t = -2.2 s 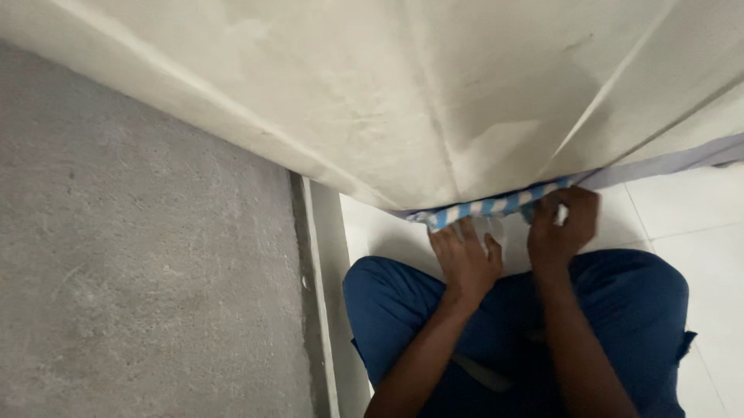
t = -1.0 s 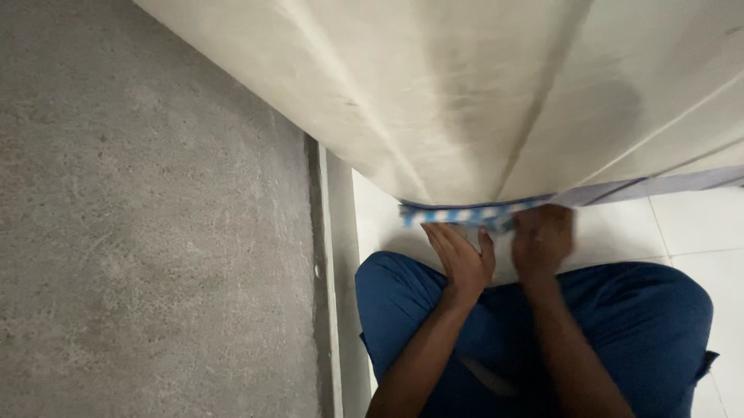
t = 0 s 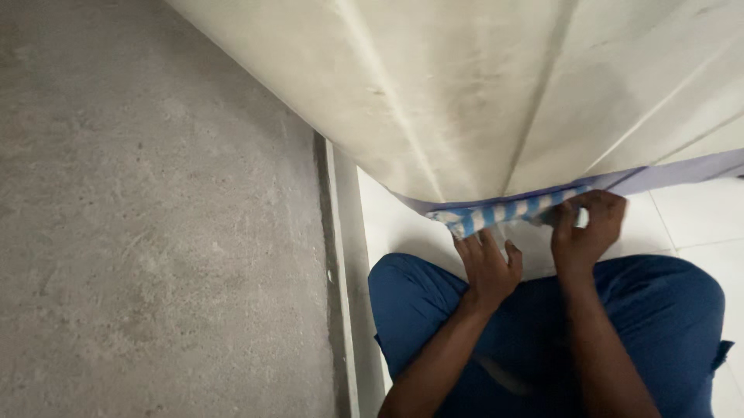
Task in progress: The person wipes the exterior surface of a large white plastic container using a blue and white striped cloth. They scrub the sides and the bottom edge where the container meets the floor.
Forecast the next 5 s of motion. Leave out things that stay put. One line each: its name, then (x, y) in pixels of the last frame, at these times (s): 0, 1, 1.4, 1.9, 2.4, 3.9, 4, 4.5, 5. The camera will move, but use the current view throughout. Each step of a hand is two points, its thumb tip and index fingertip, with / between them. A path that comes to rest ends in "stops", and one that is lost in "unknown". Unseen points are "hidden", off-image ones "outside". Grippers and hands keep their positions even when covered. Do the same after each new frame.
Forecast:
blue and white striped cloth: (508, 211) (557, 204) (544, 201) (549, 196) (621, 150) (466, 207) (461, 207) (532, 212) (480, 200)
left hand: (509, 244)/(487, 221) (570, 241)/(552, 202) (552, 228)/(538, 201) (552, 234)/(528, 202) (569, 209)/(552, 164) (451, 212)/(422, 195) (445, 210)/(408, 192) (527, 222)/(470, 219) (449, 208)/(390, 195)
right hand: (567, 204)/(572, 206) (599, 193)/(608, 184) (592, 188)/(599, 185) (593, 182)/(607, 178) (719, 125)/(720, 121) (495, 213)/(498, 207) (490, 210)/(493, 206) (566, 211)/(578, 204) (521, 199)/(527, 193)

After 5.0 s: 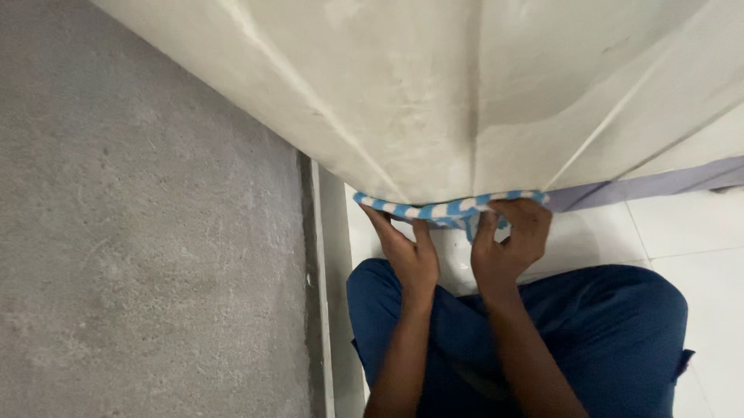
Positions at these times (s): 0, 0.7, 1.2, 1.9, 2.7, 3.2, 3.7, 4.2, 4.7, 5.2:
blue and white striped cloth: (451, 210) (543, 203) (450, 219) (544, 205) (668, 134) (690, 112) (728, 98) (742, 93) outside outside
left hand: (421, 218)/(365, 203) (524, 215)/(458, 217) (425, 225)/(377, 225) (552, 239)/(535, 205) (620, 215)/(639, 163) (626, 192)/(646, 133) (656, 365)/(664, 311) (624, 327)/(622, 279) (626, 315)/(624, 271) (655, 305)/(661, 260)
right hand: (491, 211)/(495, 205) (580, 200)/(588, 196) (482, 216)/(488, 212) (596, 198)/(602, 200) (696, 144)/outside (628, 151)/(730, 109) (706, 130)/outside (712, 130)/outside (725, 123)/outside (724, 128)/outside

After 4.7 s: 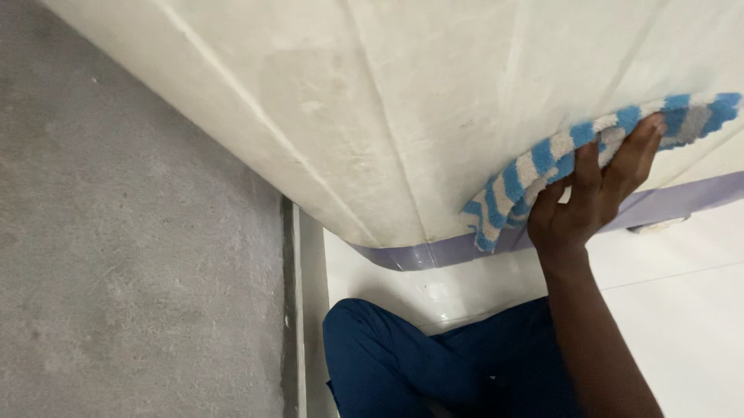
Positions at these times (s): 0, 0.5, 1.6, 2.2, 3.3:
blue and white striped cloth: (581, 145) (583, 146) outside hidden outside
left hand: (534, 310)/(528, 275) (550, 298)/(548, 263) (662, 2)/outside unknown
right hand: (578, 168)/(588, 136) (575, 171)/(586, 136) outside unknown

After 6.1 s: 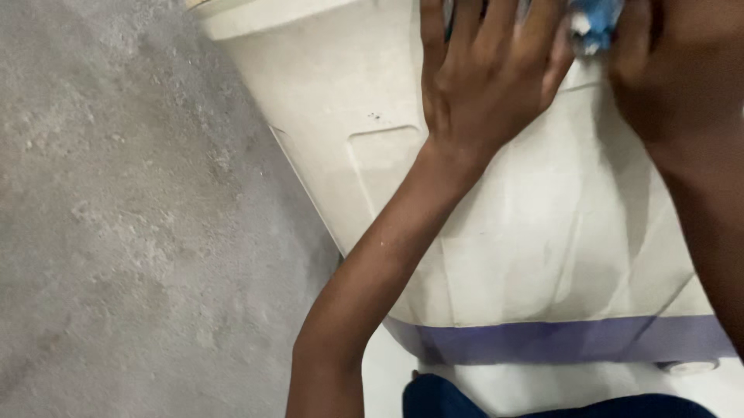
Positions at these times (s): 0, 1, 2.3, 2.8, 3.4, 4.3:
blue and white striped cloth: (591, 21) outside outside (624, 8) outside (633, 22)
left hand: (562, 20)/outside outside (612, 3)/outside (586, 81)/outside (621, 79)/outside (566, 80)/outside
right hand: (657, 21)/(638, 15) outside outside (618, 61)/(619, 16) (673, 50)/outside (636, 84)/(646, 24)

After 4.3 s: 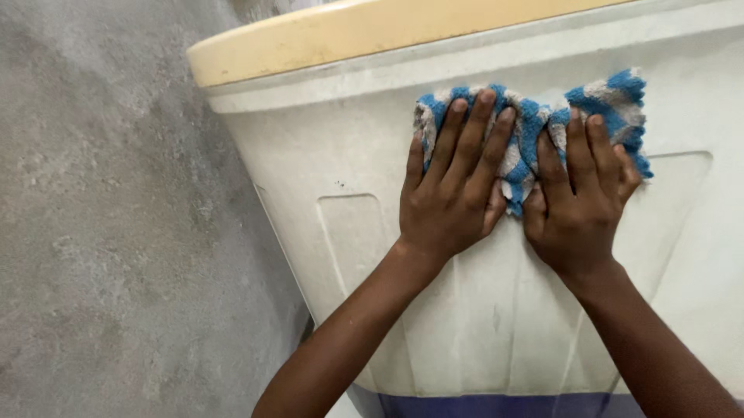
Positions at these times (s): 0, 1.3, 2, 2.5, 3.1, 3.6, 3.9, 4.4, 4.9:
blue and white striped cloth: (532, 134) (533, 138) (533, 138) (534, 187) (533, 172) (555, 207) (506, 193) (559, 255) (508, 268)
left hand: (488, 170)/(506, 112) (496, 182)/(512, 125) (493, 183)/(507, 125) (505, 222)/(507, 178) (495, 221)/(503, 175) (521, 257)/(527, 214) (471, 238)/(466, 195) (527, 299)/(537, 263) (486, 301)/(486, 268)
right hand: (544, 176)/(545, 135) (543, 178)/(544, 134) (540, 179)/(541, 136) (544, 224)/(535, 196) (535, 207)/(532, 165) (556, 241)/(556, 205) (516, 223)/(512, 184) (562, 279)/(558, 254) (511, 291)/(507, 273)

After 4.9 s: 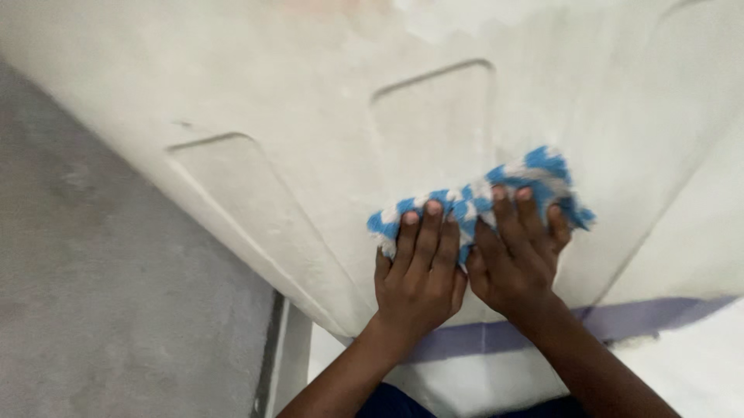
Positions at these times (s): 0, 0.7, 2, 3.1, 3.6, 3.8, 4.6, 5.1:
blue and white striped cloth: (480, 207) (475, 221) (538, 295) (460, 332) (499, 335) (501, 332) (515, 329) (505, 342)
left hand: (453, 253)/(449, 212) (451, 257)/(449, 222) (521, 314)/(525, 290) (456, 350)/(447, 327) (499, 366)/(482, 336) (493, 365)/(484, 331) (500, 363)/(491, 334) (499, 372)/(483, 347)
right hand: (484, 236)/(480, 213) (479, 249)/(477, 235) (535, 316)/(545, 305) (465, 351)/(468, 336) (498, 361)/(515, 336) (494, 354)/(513, 332) (506, 345)/(527, 325) (503, 361)/(515, 336)

